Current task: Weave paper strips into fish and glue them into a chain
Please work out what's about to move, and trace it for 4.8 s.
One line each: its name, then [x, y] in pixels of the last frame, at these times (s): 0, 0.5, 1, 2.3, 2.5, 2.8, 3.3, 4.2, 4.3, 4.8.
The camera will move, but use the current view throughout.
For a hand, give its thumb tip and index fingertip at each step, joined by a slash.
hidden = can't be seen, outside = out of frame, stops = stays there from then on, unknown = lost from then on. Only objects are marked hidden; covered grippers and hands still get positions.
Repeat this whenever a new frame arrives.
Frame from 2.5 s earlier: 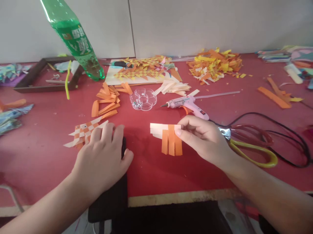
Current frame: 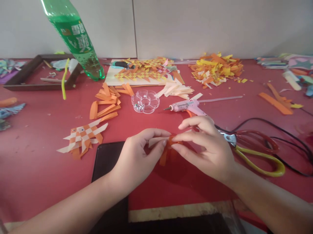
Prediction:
orange and cream paper strip weave: [168, 146] [175, 154] [175, 154] [167, 143] [173, 150] [178, 159] [173, 156] [171, 158] [169, 153] [168, 148]
left hand: [167, 140]/[169, 136] [176, 151]/[176, 138] [177, 149]/[173, 139] [168, 136]/[164, 132] [173, 146]/[171, 138] [184, 161]/[175, 139] [176, 145]/[166, 132] [180, 150]/[176, 142] [178, 145]/[175, 143] [164, 132]/[152, 133]
right hand: [175, 142]/[174, 141] [178, 138]/[176, 142] [185, 136]/[178, 144] [175, 148]/[172, 138] [180, 145]/[179, 140] [180, 146]/[185, 147] [176, 147]/[175, 142] [173, 151]/[175, 133] [173, 149]/[174, 131] [175, 156]/[189, 139]

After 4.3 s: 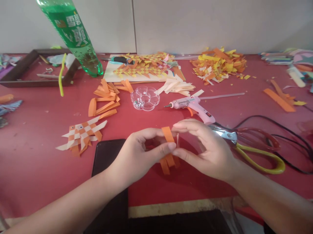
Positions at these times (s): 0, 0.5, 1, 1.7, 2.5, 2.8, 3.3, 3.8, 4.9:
orange and cream paper strip weave: [169, 151] [169, 146] [173, 128] [173, 135] [171, 133] [172, 132] [172, 135] [171, 134] [168, 133]
left hand: [178, 143]/[176, 141] [164, 129]/[151, 131] [161, 127]/[148, 126] [168, 138]/[155, 137] [166, 133]/[152, 134] [167, 136]/[151, 136] [170, 138]/[152, 135] [169, 137]/[151, 134] [169, 130]/[155, 132]
right hand: [173, 147]/[174, 128] [176, 154]/[190, 136] [189, 129]/[197, 117] [188, 130]/[187, 127] [186, 139]/[188, 142] [183, 135]/[190, 123] [184, 143]/[181, 153] [183, 143]/[179, 152] [177, 148]/[175, 155]

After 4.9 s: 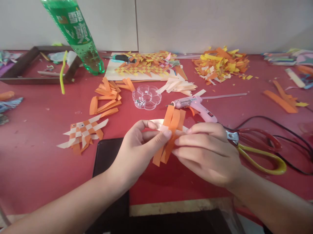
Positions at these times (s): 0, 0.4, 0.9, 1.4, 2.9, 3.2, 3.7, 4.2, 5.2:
orange and cream paper strip weave: [171, 132] [171, 128] [177, 142] [175, 139] [177, 142] [178, 142] [179, 144] [179, 145] [178, 142]
left hand: [171, 129]/[157, 131] [172, 134]/[157, 131] [174, 148]/[166, 133] [175, 138]/[158, 120] [177, 140]/[168, 129] [176, 139]/[169, 131] [179, 141]/[174, 134] [182, 144]/[172, 132] [174, 139]/[166, 130]
right hand: [179, 147]/[178, 154] [189, 152]/[183, 153] [181, 141]/[184, 127] [183, 136]/[187, 136] [185, 136]/[183, 133] [184, 137]/[188, 145] [183, 137]/[184, 143] [183, 140]/[188, 147] [210, 119]/[206, 104]

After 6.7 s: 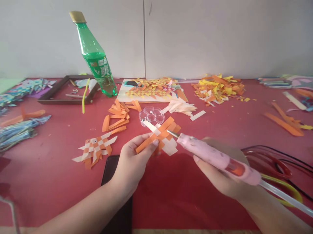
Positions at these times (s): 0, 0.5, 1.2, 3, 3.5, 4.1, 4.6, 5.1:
orange and cream paper strip weave: [161, 136] [162, 136] [161, 136] [155, 132] [166, 143] [180, 166] [179, 163] [177, 160]
pink hot glue gun: [218, 160] [203, 164] [205, 163] [210, 134] [202, 132] [190, 129] stops
left hand: [158, 138]/[159, 137] [158, 141]/[158, 137] [158, 140]/[157, 135] [150, 134]/[147, 131] [161, 143]/[160, 141] [179, 165]/[180, 162] [175, 161]/[175, 155] [172, 152]/[166, 156]
right hand: [197, 155]/[190, 149] [191, 160]/[189, 164] [193, 162]/[203, 170] [197, 144]/[198, 143] unknown

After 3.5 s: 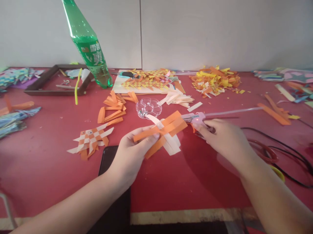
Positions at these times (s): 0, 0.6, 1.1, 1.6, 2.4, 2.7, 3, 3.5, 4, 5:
orange and cream paper strip weave: [163, 132] [178, 153] [176, 151] [174, 148] [180, 160] [178, 154] [178, 147] [176, 141] [178, 139] [175, 138]
pink hot glue gun: [199, 120] [188, 117] stops
left hand: [159, 131]/[158, 130] [177, 153]/[178, 150] [172, 148]/[173, 143] [169, 140]/[163, 144] [172, 155]/[177, 151] [172, 149]/[174, 143] [171, 144]/[169, 143] [171, 144]/[166, 144] [172, 144]/[166, 143] [168, 138]/[171, 141]

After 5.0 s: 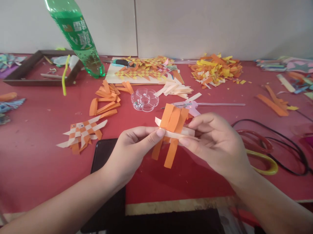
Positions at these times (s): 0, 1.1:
right hand: [181, 138]/[191, 132] [181, 134]/[191, 126]

